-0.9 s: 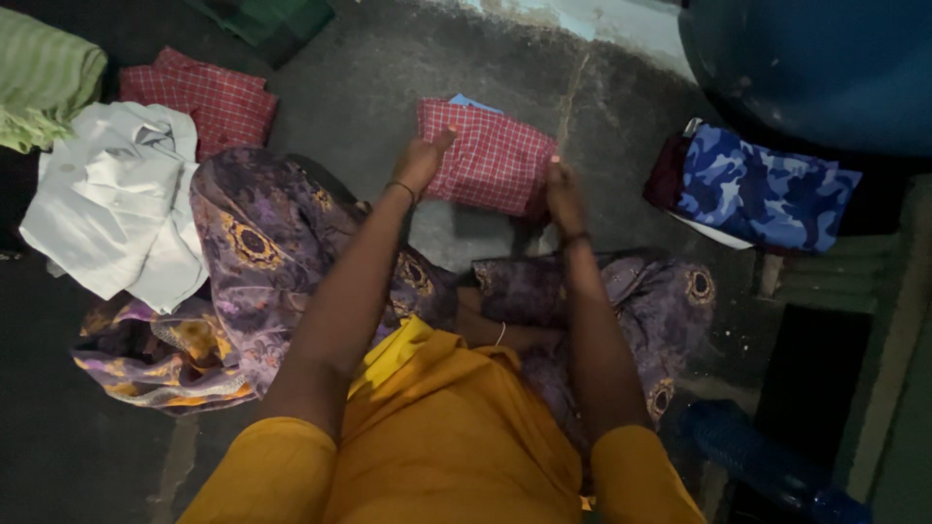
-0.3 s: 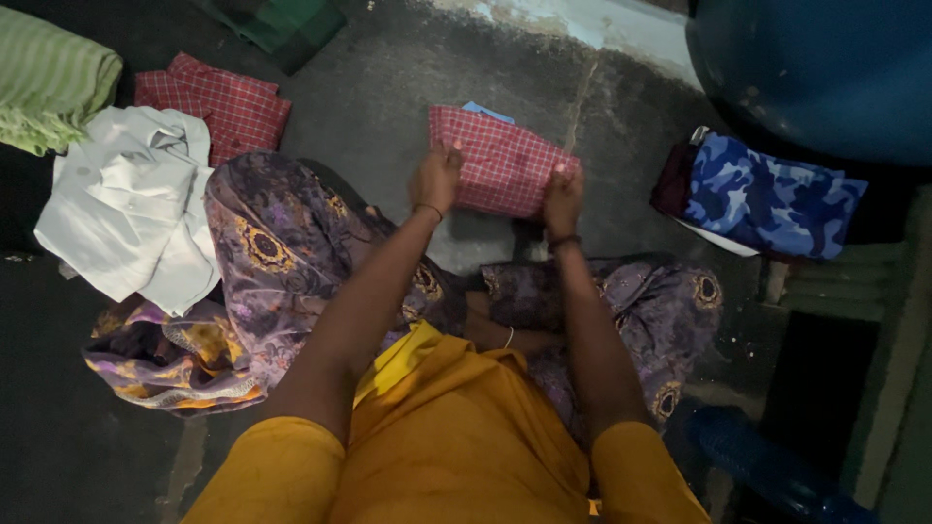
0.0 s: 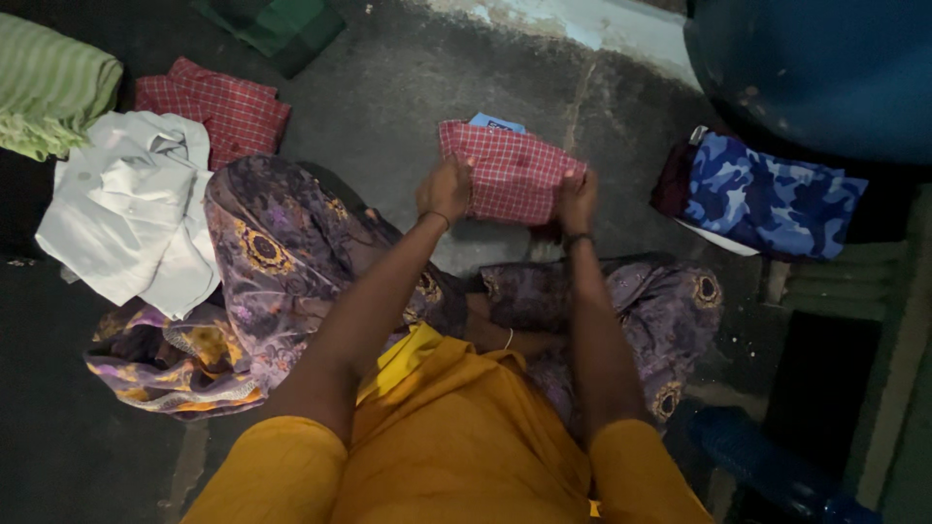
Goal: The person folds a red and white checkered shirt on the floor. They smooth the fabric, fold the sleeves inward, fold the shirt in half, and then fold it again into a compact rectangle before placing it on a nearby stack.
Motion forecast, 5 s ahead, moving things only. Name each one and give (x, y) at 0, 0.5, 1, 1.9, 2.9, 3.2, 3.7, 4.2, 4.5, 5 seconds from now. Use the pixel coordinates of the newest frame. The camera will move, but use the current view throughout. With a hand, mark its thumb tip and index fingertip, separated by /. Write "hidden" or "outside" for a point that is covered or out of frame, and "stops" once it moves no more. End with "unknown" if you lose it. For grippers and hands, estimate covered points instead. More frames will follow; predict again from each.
left hand: (470, 161)/(459, 169) (471, 155)/(453, 144) (530, 207)/(524, 159) (449, 157)/(420, 125) (437, 205)/(427, 191) (439, 201)/(433, 192) (525, 205)/(512, 166) (491, 184)/(448, 142) (491, 167)/(452, 143) (469, 146)/(452, 138)
right hand: (571, 164)/(574, 165) (575, 162)/(590, 154) (496, 198)/(508, 159) (590, 169)/(619, 164) (566, 220)/(577, 225) (578, 214)/(579, 212) (509, 196)/(517, 157) (560, 176)/(593, 157) (557, 170)/(567, 166) (576, 160)/(582, 153)

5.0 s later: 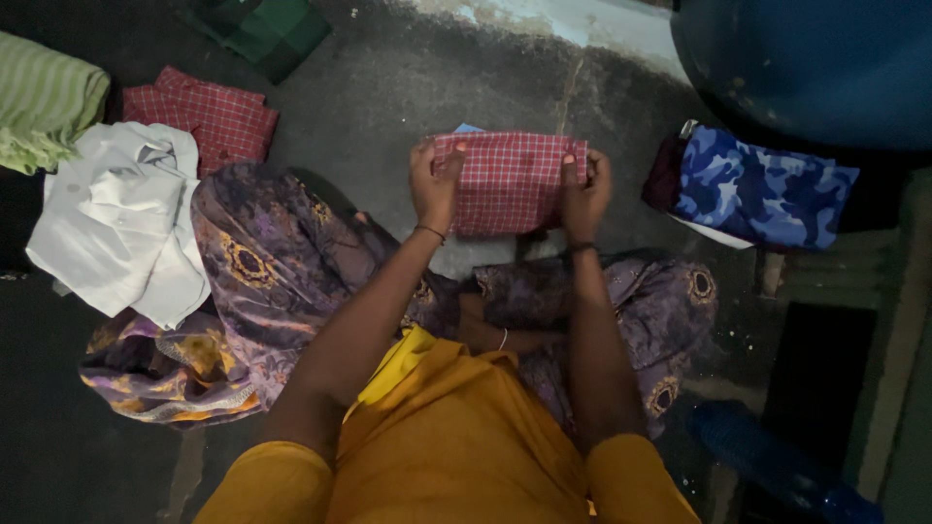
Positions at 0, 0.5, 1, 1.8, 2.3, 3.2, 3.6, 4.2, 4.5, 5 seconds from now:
red and white checkered shirt: (508, 180) (489, 187) (494, 186) (533, 161) (796, 156) (784, 178) (792, 180) (778, 188) stops
left hand: (460, 149)/(443, 141) (439, 160)/(422, 154) (447, 166)/(409, 160) (469, 148)/(493, 143) (476, 153)/(489, 146) (486, 172)/(491, 172) (486, 176)/(491, 175) (483, 176)/(489, 174) (453, 153)/(457, 152) (317, 67)/(307, 62)
right hand: (568, 160)/(573, 153) (504, 178)/(522, 143) (552, 176)/(572, 166) (579, 167)/(541, 154) (788, 196)/(784, 170) (795, 198)/(814, 209) (760, 160)/(807, 156) (724, 155)/(780, 151) (645, 174)/(698, 155) (522, 232)/(541, 186)

